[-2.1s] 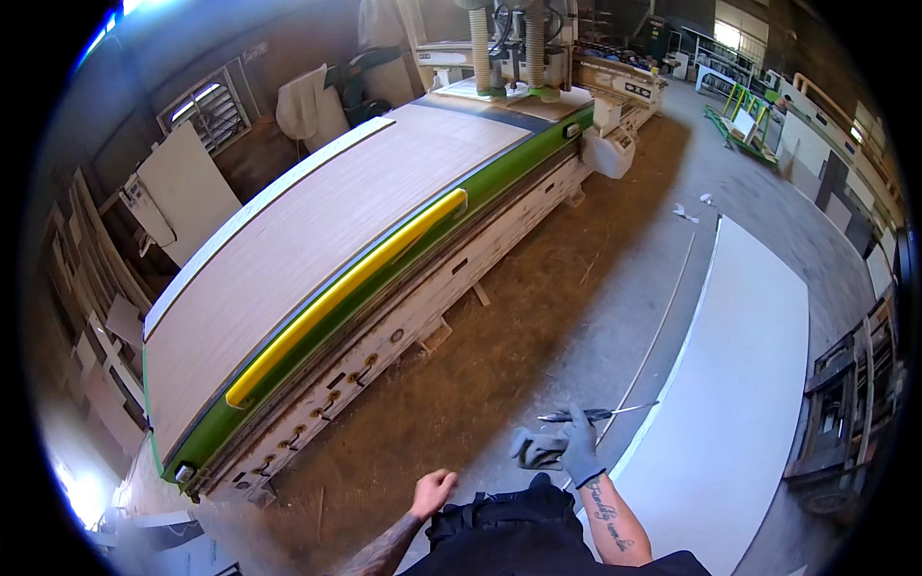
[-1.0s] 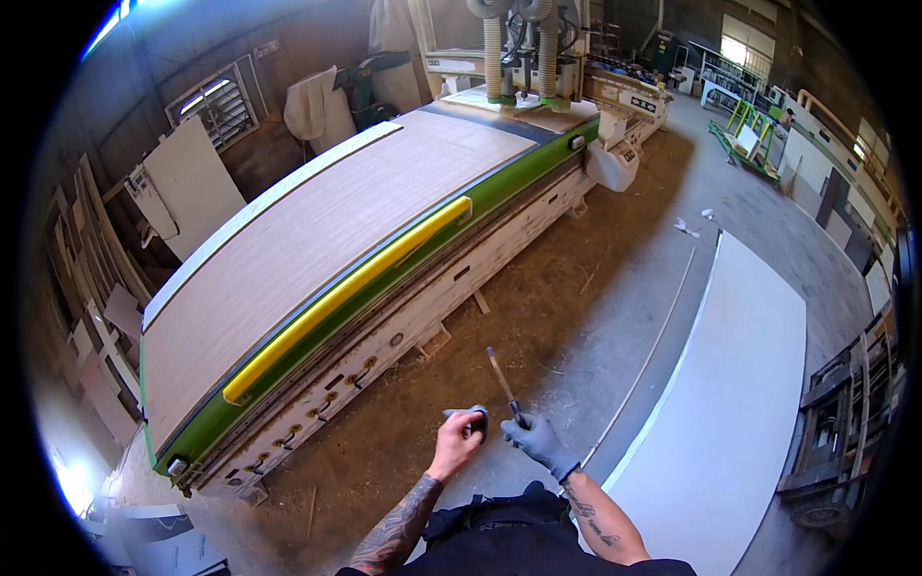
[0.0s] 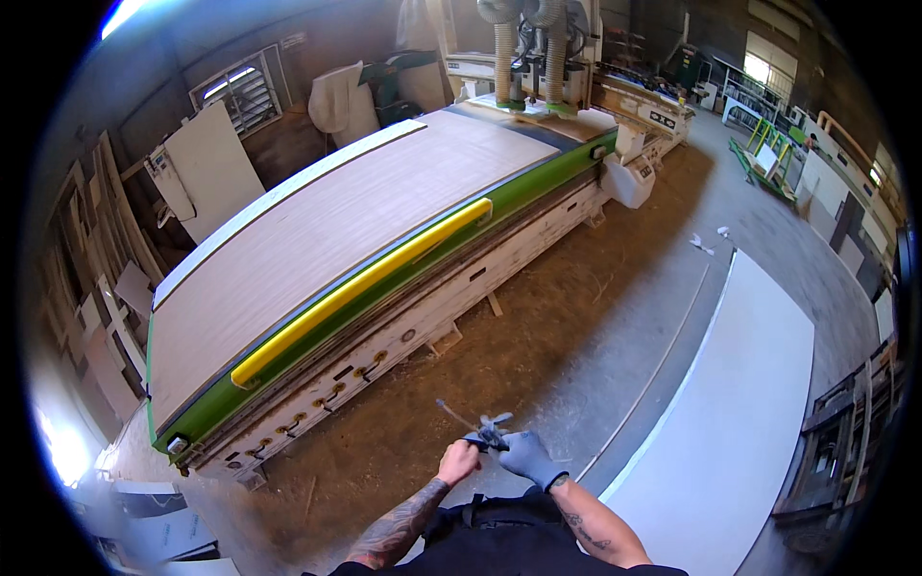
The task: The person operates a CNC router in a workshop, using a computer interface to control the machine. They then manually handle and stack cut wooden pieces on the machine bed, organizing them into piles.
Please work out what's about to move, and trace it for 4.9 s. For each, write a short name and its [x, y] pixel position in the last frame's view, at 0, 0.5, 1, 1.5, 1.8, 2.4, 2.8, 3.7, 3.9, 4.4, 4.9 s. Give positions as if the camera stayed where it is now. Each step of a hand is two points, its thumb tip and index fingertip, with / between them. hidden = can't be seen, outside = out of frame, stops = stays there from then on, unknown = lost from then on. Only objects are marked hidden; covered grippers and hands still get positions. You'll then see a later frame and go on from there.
black air blow gun with long nozzle: [477, 439] [482, 457] [462, 476] [454, 476] [447, 477] [440, 492] [447, 484] [582, 504] [580, 503] [571, 496] [570, 490]
left hand: [475, 446]/[478, 455] [485, 429]/[489, 416] [486, 423]/[494, 420] [497, 411]/[498, 390] [494, 407]/[508, 399] [495, 421]/[492, 414] [506, 429]/[492, 409] [401, 523]/[406, 526] [405, 506]/[409, 508] stops
right hand: [492, 450]/[495, 444] [484, 472]/[491, 471] [475, 482]/[475, 479] [470, 484]/[475, 479] [465, 489]/[468, 485] [464, 502]/[460, 498] [462, 493]/[461, 490] [570, 516]/[573, 522] [568, 513]/[571, 518] [559, 506]/[563, 510] [561, 502]/[563, 501]

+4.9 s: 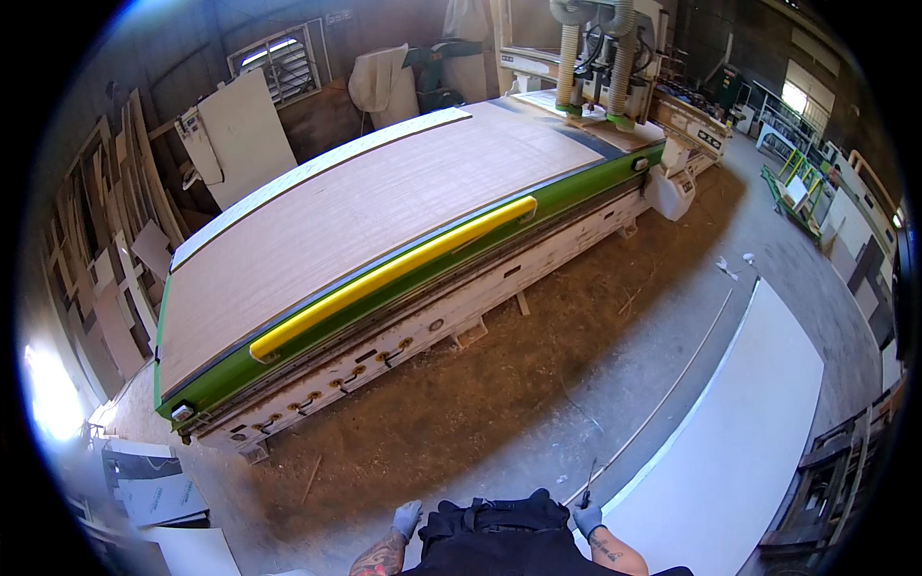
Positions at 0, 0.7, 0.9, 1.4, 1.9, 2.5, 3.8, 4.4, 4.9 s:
black air blow gun with long nozzle: [586, 497] [589, 498] [583, 494] [559, 491] [547, 514] [543, 481] [538, 398] [524, 401] [542, 456]
left hand: [419, 503]/[424, 505] [423, 497]/[427, 498] [418, 502]/[420, 500] [391, 529]/[390, 523] [371, 502]/[374, 505] [375, 491]/[377, 492] [371, 446]/[373, 449] [369, 449]/[374, 455] [382, 460]/[381, 456]
right hand: [577, 508]/[578, 507] [576, 513]/[579, 510] [571, 509]/[573, 508] [547, 504]/[551, 501] [533, 526]/[537, 523] [529, 491]/[534, 490] [555, 399]/[558, 403] [525, 418]/[533, 419] [533, 468]/[539, 475]

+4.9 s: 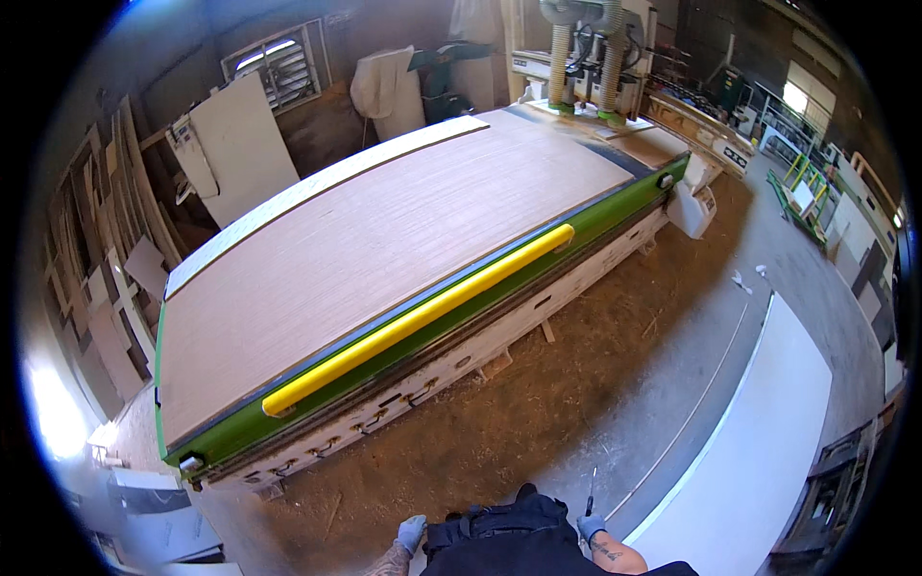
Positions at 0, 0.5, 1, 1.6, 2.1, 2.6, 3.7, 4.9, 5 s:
left hand: [427, 523]/[425, 517] [426, 502]/[431, 505] [432, 524]/[432, 522] [433, 512]/[433, 512] stops

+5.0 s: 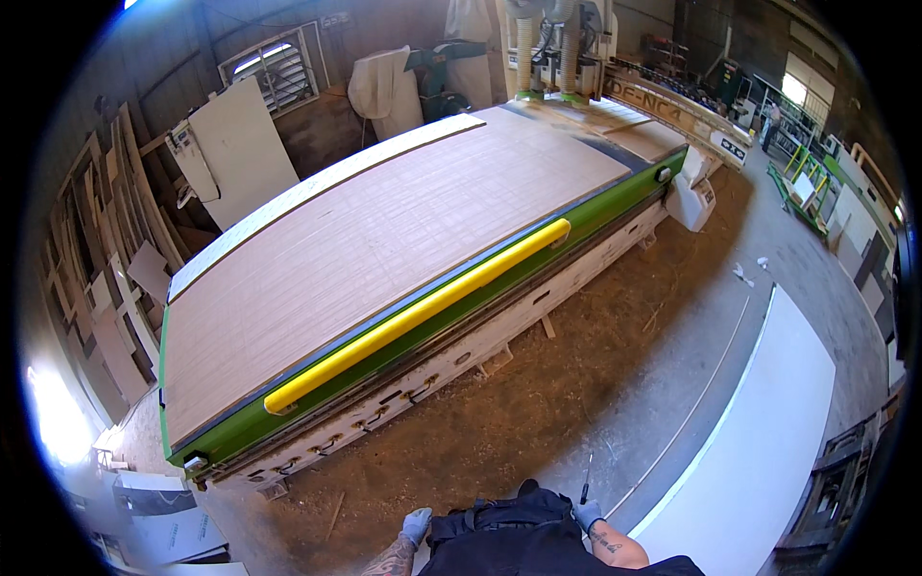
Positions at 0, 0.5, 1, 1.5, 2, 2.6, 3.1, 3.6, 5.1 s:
black air blow gun with long nozzle: [585, 490] [583, 489] [582, 490] [586, 491] [582, 490] [585, 491] [592, 484] [650, 373] [396, 354]
left hand: [431, 510]/[431, 511] [428, 507]/[430, 508] [428, 506]/[430, 509] [429, 508]/[430, 511] [428, 507]/[429, 508] [428, 506]/[430, 509] [428, 509]/[430, 511] [433, 515]/[435, 516] outside
right hand: [575, 506]/[578, 511] [571, 504]/[573, 509] [571, 504]/[572, 510] [573, 506]/[576, 511] [571, 505]/[573, 510] [574, 505]/[577, 510] [581, 501]/[585, 501] [642, 385]/[634, 390] [374, 367]/[384, 372]

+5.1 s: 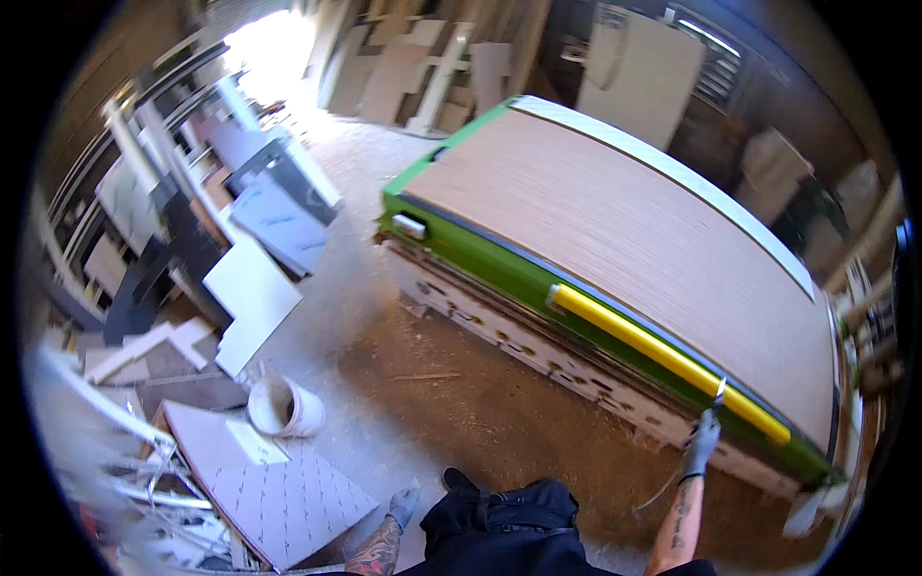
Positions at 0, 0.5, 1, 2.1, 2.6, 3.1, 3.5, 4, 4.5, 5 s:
black air blow gun with long nozzle: [716, 405] [505, 315] [423, 168] [450, 181] [450, 181] hidden hidden hidden hidden hidden
left hand: [419, 486]/[421, 492] [345, 407]/[347, 410] [300, 337]/[304, 342] [341, 145]/[341, 148] [403, 102]/[402, 106] [452, 89]/[454, 92] [472, 89]/[471, 90] [518, 66]/[517, 70] [525, 69]/[525, 72] [532, 69]/[531, 73]
right hand: [708, 400]/[703, 407] [495, 322]/[499, 327] [413, 170]/[414, 178] [441, 132]/[449, 132] [441, 128]/[440, 132] [490, 113]/[488, 117] [541, 66]/[543, 69] [557, 44]/[561, 43] stops

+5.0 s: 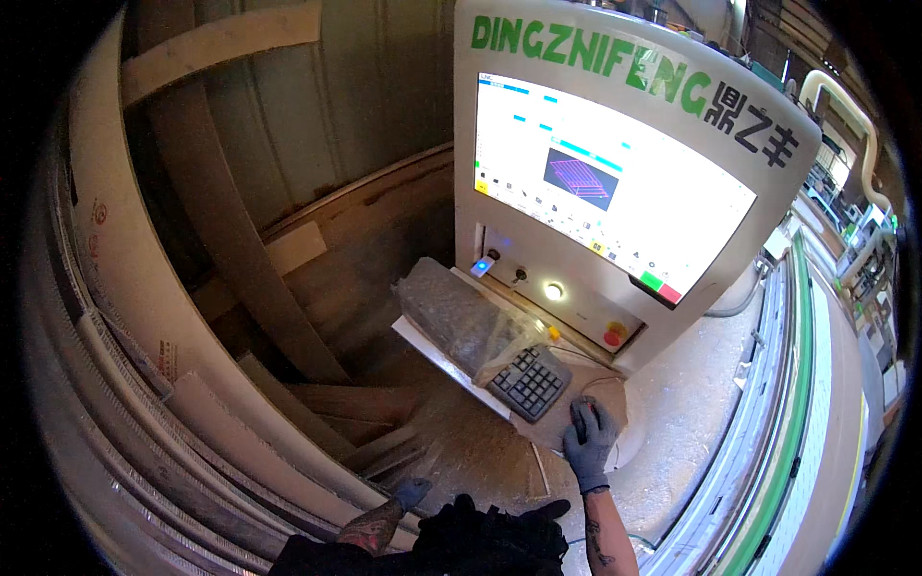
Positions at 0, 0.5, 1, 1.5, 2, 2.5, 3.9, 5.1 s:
left hand: [427, 482]/[430, 483] [425, 504]/[431, 499] [430, 498]/[431, 493] [431, 497]/[430, 494] [436, 494]/[435, 493] [423, 504]/[433, 490] [431, 501]/[435, 497] [427, 495]/[427, 495]
right hand: [573, 428]/[581, 405] [586, 430]/[595, 410] [590, 426]/[599, 407] [592, 428]/[602, 408] [591, 427]/[600, 408] [588, 427]/[596, 408] [590, 430]/[599, 411] [591, 425]/[603, 405]

